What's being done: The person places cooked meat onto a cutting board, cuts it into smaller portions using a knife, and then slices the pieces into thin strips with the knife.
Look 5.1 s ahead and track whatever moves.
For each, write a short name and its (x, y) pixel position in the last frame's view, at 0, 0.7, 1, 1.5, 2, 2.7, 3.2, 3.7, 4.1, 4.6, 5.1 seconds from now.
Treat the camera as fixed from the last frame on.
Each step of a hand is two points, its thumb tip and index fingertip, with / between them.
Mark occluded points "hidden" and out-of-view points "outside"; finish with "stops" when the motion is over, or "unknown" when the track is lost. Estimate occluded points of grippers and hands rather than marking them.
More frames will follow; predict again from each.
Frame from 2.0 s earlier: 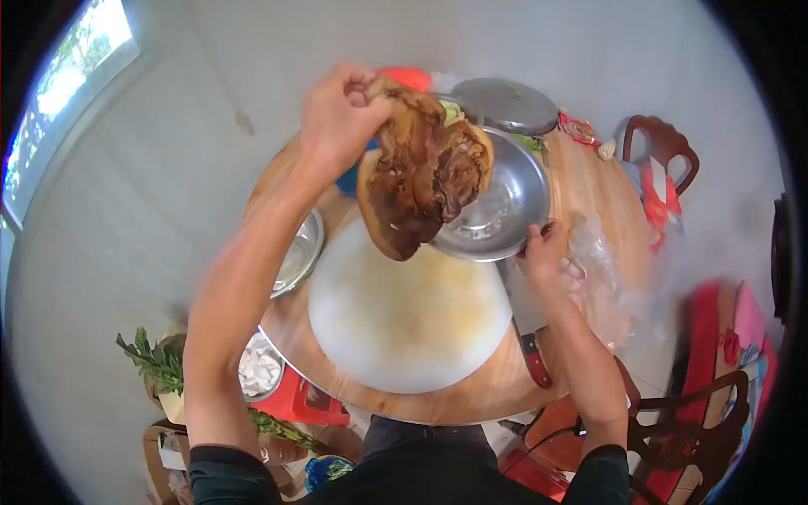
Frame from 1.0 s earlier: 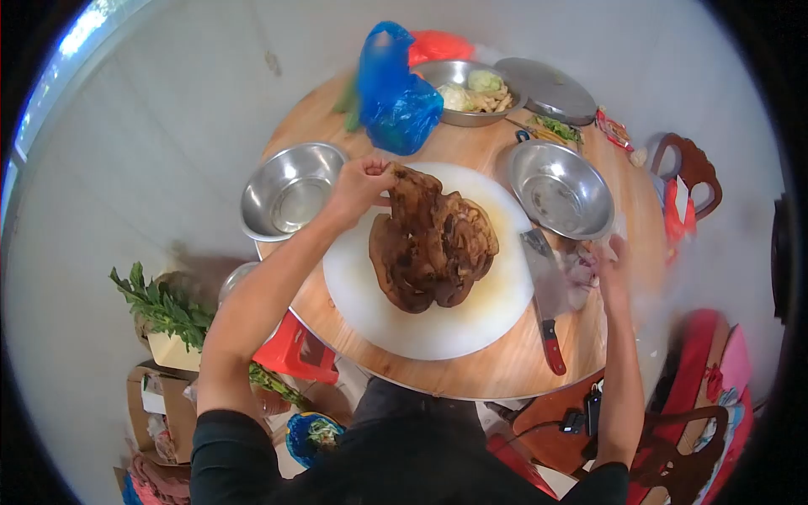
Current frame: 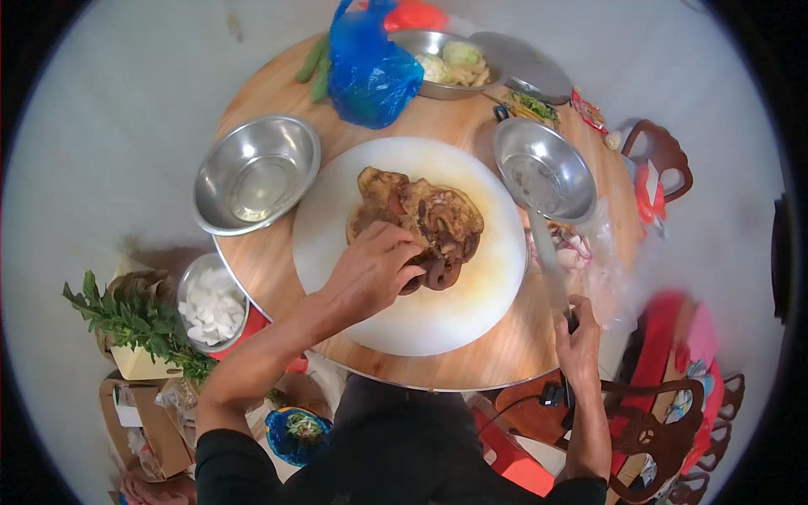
large slab of brown cooked meat: (414, 230) (418, 231) (416, 231) (414, 234) (414, 234) (407, 238) (408, 246) stops
cleaver with red handle: (550, 268) (471, 195) (459, 200) (475, 182) (460, 199) (458, 180) (488, 157) (447, 173) (433, 179) (421, 173) (422, 181)
left hand: (416, 271)/(416, 254) (402, 197)/(418, 179) (398, 186)/(409, 173) (400, 188)/(407, 176) (396, 183)/(403, 174) (411, 189)/(399, 178) (397, 196)/(380, 188) stops
right hand: (559, 317)/(567, 302) (498, 241)/(507, 237) (486, 243)/(494, 237) (500, 238)/(506, 222) (490, 244)/(496, 235) (476, 223)/(481, 219) (501, 206)/(506, 198) (465, 214)/(470, 209) (453, 218)/(463, 215) (441, 215)/(454, 214) (446, 220)/(462, 214)

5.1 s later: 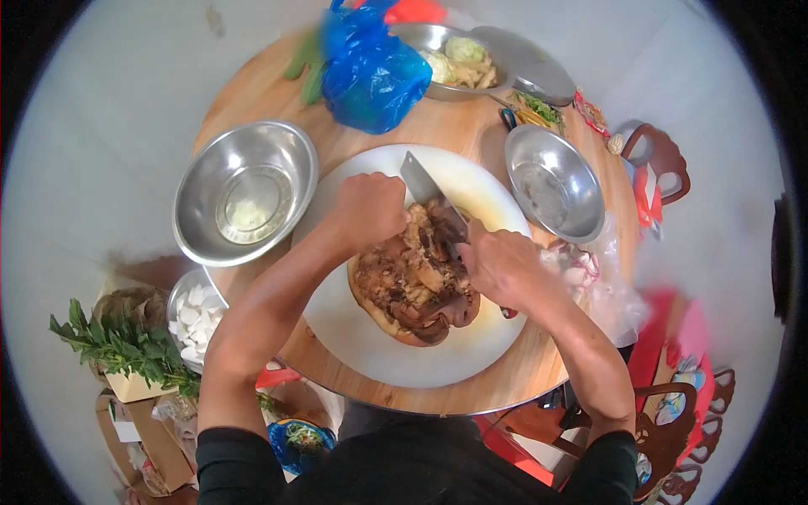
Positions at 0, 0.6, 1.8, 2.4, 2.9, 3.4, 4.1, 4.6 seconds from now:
large slab of brown cooked meat: (412, 273) (412, 273) (414, 284) (411, 291) (404, 298) (397, 273) (400, 296) (400, 296)
cleaver with red handle: (434, 202) (417, 174) (481, 242) (481, 250) (517, 250) (500, 271) (493, 274) (473, 276)
left hand: (405, 218)/(385, 209) (403, 227)/(391, 210) (403, 236)/(405, 220) (399, 250)/(400, 229) (382, 261)/(384, 236) (463, 338)/(482, 285) (464, 341)/(479, 288) (469, 344)/(481, 294)
right hand: (463, 250)/(479, 242) (447, 217)/(461, 210) (526, 284)/(533, 275) (523, 280)/(533, 274) (564, 299)/(568, 288) (545, 316)/(551, 305) (540, 317)/(548, 307) (520, 330)/(523, 312)

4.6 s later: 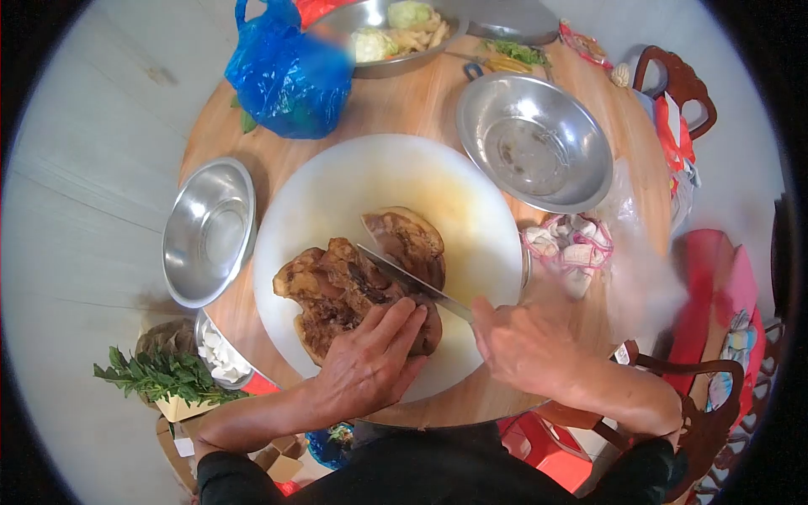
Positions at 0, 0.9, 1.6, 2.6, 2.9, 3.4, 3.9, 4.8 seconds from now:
large slab of brown cooked meat: (350, 294) (350, 294) (350, 294) (350, 294) (350, 294) (350, 294) (358, 311) (358, 307)
cleaver with red handle: (419, 284) (537, 289) (558, 269) (480, 343) (424, 396) (486, 329) (428, 312) (408, 311)
small chunk of cooked meat: (408, 242) (428, 231) (458, 234) (376, 210) (274, 237) (347, 234) (322, 234) (322, 234)
left hand: (418, 365)/(421, 310) (415, 235)/(397, 205) (450, 234)/(441, 217) (367, 199)/(368, 197) (283, 212)/(297, 205) (345, 213)/(322, 185) (295, 283)/(298, 267) (294, 259)/(302, 247)
right hand: (488, 343)/(489, 321) (570, 350)/(580, 343) (579, 333)/(586, 339) (533, 396)/(548, 393) (489, 431)/(505, 427) (526, 391)/(533, 389) (483, 367)/(501, 359) (459, 372)/(477, 369)

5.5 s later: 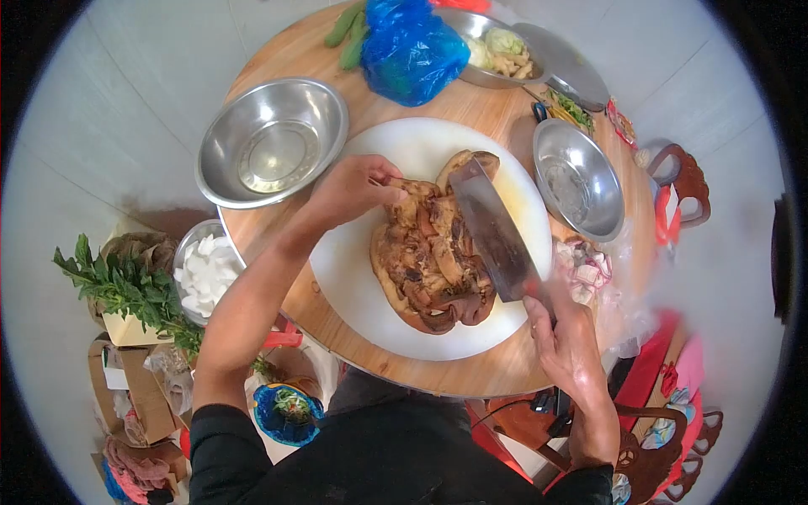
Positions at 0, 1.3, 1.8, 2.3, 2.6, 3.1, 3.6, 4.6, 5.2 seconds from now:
large slab of brown cooked meat: (427, 259) (412, 258) (410, 259) (415, 267) (415, 266) (424, 264) (420, 265) (413, 268) (414, 288)
cleaver with red handle: (495, 235) (425, 211) (410, 188) (436, 229) (432, 217) (483, 212) (467, 260) (441, 236) (404, 190)
left hand: (400, 197)/(395, 183) (386, 197)/(377, 185) (386, 199)/(383, 188) (386, 205)/(382, 195) (390, 212)/(388, 198) (390, 207)/(383, 185) (392, 205)/(387, 190) (388, 204)/(382, 190) (406, 230)/(397, 203)
right hand: (529, 301)/(535, 295) (468, 292)/(473, 281) (445, 255)/(455, 241) (473, 278)/(495, 276) (462, 278)/(483, 274) (531, 277)/(542, 272) (506, 319)/(521, 313) (473, 287)/(489, 283) (433, 246)/(452, 241)

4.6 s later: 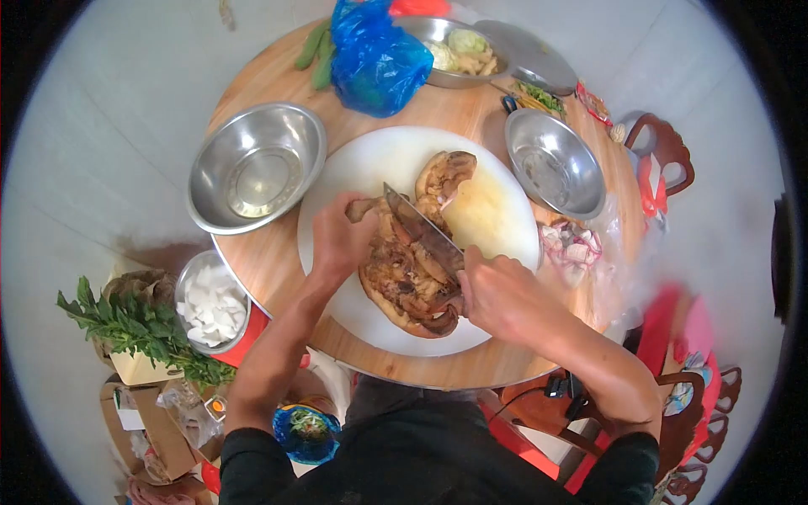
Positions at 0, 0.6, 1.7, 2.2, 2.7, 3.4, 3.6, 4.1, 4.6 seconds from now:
large slab of brown cooked meat: (404, 270) (404, 283) (395, 279) (400, 281) (391, 286) (407, 299) (402, 299) (395, 293) (404, 285)
cleaver with red handle: (425, 235) (385, 197) (472, 264) (450, 265) (439, 258) (492, 298) (498, 308) (462, 292) (474, 263)
long strip of cooked meat: hidden hidden (441, 237) (441, 237) (441, 237) (441, 237) (441, 237) (441, 237) (470, 239)
left hand: (373, 212)/(365, 201) (391, 233)/(379, 210) (353, 234)/(342, 221) (355, 235)/(341, 224) (342, 241)/(331, 229) (355, 247)/(342, 235) (355, 247)/(341, 235) (356, 244)/(341, 231) (382, 222)/(365, 208)
right hand: (462, 279)/(478, 273) (420, 246)/(437, 239) (528, 305)/(538, 294) (499, 308)/(508, 295) (484, 303)/(496, 297) (537, 349)/(543, 330) (542, 358)/(555, 349) (510, 351)/(520, 339) (515, 307)/(527, 304)

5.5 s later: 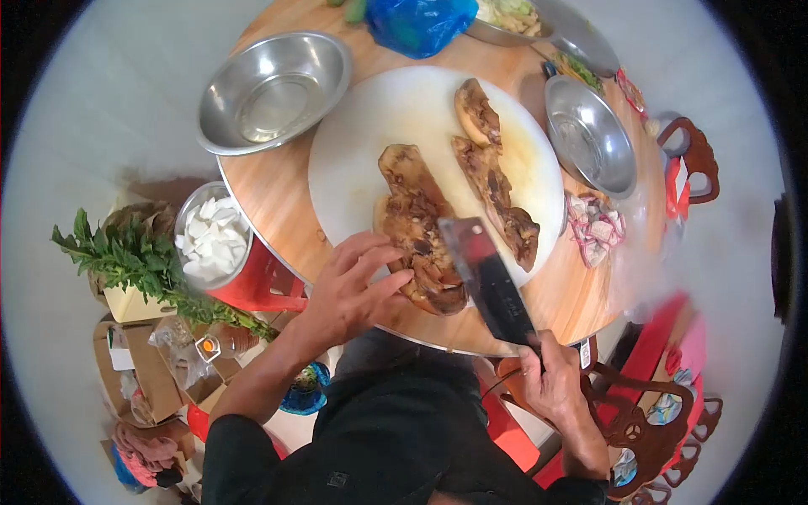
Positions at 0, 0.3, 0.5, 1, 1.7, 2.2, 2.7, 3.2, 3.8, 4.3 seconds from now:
large slab of brown cooked meat: (417, 230) (418, 221) (417, 224) (415, 234) (420, 256) (423, 260) (414, 252) (413, 244) (411, 250) (405, 248)
cleaver with red handle: (487, 283) (496, 277) (490, 281) (462, 285) (444, 270) (444, 269) (434, 258) (442, 259) (437, 252) (431, 228)
long strip of cooked meat: hidden hidden hidden hidden (449, 230) (449, 230) (449, 230) (449, 230) (449, 230) (439, 214)
left hand: (393, 299)/(409, 275) (440, 317)/(456, 291) (425, 317)/(448, 302) (405, 316)/(420, 315) (419, 327)/(434, 313) (388, 302)/(418, 283) (384, 298)/(411, 284) (396, 297)/(411, 273) (396, 298)/(408, 279) (390, 290)/(402, 274)
right hand: (521, 348)/(528, 343) (521, 344)/(528, 340) (520, 342)/(527, 338) (490, 354)/(504, 358) (456, 344)/(473, 352) (457, 346)/(476, 354) (451, 339)/(469, 346) (453, 336)/(472, 343) (467, 328)/(484, 329) (467, 296)/(475, 285)

